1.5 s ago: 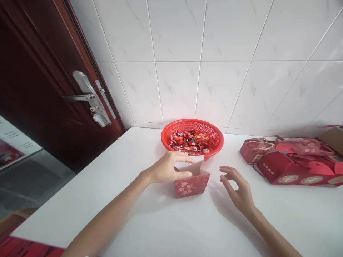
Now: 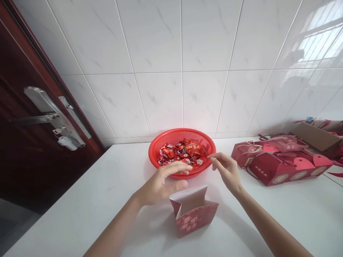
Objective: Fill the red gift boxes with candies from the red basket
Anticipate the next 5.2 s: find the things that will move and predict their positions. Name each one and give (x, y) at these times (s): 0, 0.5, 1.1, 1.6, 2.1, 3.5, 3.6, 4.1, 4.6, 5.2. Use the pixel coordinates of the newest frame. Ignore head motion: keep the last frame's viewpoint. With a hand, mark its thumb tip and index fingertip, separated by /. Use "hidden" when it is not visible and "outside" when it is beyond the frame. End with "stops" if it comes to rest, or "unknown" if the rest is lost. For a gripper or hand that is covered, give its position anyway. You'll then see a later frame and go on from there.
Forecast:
bunch of orange and beige candy packets: hidden hidden hidden hidden hidden (182, 150) (182, 151) (182, 148) (186, 140) (187, 139)
left hand: (188, 184)/(193, 170) (181, 157)/(183, 154) (181, 160)/(182, 155) (183, 161)/(183, 156) (183, 161)/(184, 157) (181, 165)/(185, 161) (181, 168)/(184, 164) (185, 172)/(187, 174) (179, 140)/(182, 139) (177, 149)/(183, 149)
right hand: (211, 157)/(209, 160) (194, 143)/(195, 142) unknown

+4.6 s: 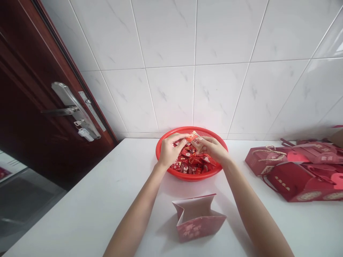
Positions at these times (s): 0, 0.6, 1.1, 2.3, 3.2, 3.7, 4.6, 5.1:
left hand: (187, 139)/(190, 138) (185, 148)/(190, 149) (181, 168)/(183, 167) (186, 148)/(189, 150) (187, 145)/(186, 133) (185, 165)/(186, 162) (183, 147)/(183, 146) (182, 154)/(186, 154)
right hand: (196, 138)/(195, 144) (193, 140)/(193, 139) (192, 141)/(192, 141) (196, 136)/(196, 137) (192, 140)/(191, 138) (194, 139)/(194, 137) (196, 138)/(199, 139) (196, 138)/(198, 139)

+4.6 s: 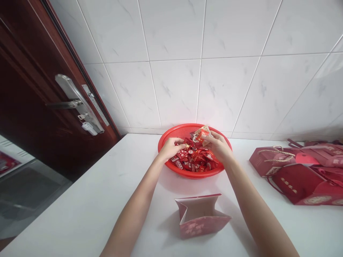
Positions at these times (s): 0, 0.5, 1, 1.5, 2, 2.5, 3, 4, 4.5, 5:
red paper gift box with floral print: (202, 216) (202, 216) (202, 216) (202, 216) (202, 216) (202, 216) (202, 216) (202, 216) (201, 212) (208, 210)
bunch of orange and beige candy packets: (202, 136) (201, 136) (202, 136) (203, 135) (203, 135) (204, 135) (204, 136) (219, 199) (209, 190) (210, 183)
small dark red wrapped candies: hidden hidden hidden hidden hidden (183, 137) (184, 141) (163, 212) (178, 203) (183, 190)
left hand: (186, 145)/(186, 143) (185, 151)/(189, 152) (184, 156)/(186, 151) (184, 153)/(182, 151) (185, 157)/(182, 157) (188, 138)/(183, 136) (188, 140)/(184, 136) (182, 226)/(185, 244) (186, 197)/(176, 210) (196, 206)/(197, 194)
right hand: (201, 135)/(203, 137) (200, 135)/(202, 137) (201, 135)/(202, 136) (201, 135)/(202, 136) (201, 135)/(201, 136) (203, 133)/(205, 136) (204, 137)/(202, 136) (224, 222)/(209, 207) (210, 205)/(206, 195) (211, 194)/(208, 188)

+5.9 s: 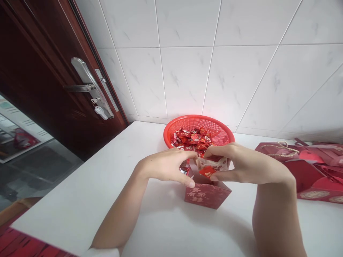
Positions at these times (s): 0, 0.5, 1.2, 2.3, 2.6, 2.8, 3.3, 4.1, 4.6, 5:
small dark red wrapped candies: (184, 168) (184, 168) (185, 169) (185, 169) (187, 166) (192, 155) (204, 157) (211, 165) hidden hidden
left hand: (197, 187)/(200, 170) (196, 187)/(200, 168) (196, 187)/(200, 170) (196, 185)/(198, 170) (203, 179)/(201, 165) (210, 165)/(206, 149) (216, 167)/(210, 138) (198, 163)/(204, 165) (196, 174)/(209, 168) (201, 177)/(207, 172)
right hand: (210, 175)/(208, 170) (209, 173)/(213, 169) (210, 167)/(211, 168) (220, 171)/(215, 179) (209, 164)/(210, 171) (206, 154)/(209, 165) (207, 155)/(202, 158) (220, 163)/(218, 170) (222, 162)/(224, 172) (220, 157)/(226, 163)

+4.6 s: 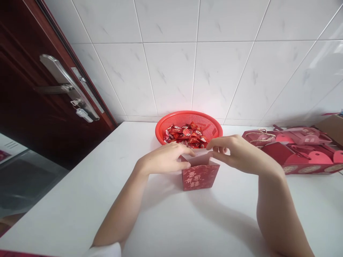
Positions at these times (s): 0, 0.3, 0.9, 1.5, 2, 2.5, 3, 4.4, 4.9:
red paper gift box with floral print: (199, 173) (199, 171) (194, 171) (199, 160) (198, 156) (198, 159) (197, 161) (200, 165) (197, 165)
left hand: (189, 165)/(201, 158) (193, 167)/(199, 162) (183, 152)/(199, 141) (185, 137)/(191, 121) (197, 141)/(194, 136) (196, 140)/(198, 132) (193, 139)/(195, 130) (195, 146)/(193, 137) (198, 149)/(198, 141)
right hand: (211, 151)/(213, 160) (209, 147)/(215, 152) (211, 160)/(212, 158) (213, 143)/(217, 151) (213, 139)/(220, 148) (213, 140)/(221, 149) (212, 136)/(205, 135) (212, 141)/(207, 138) (208, 139)/(216, 153)

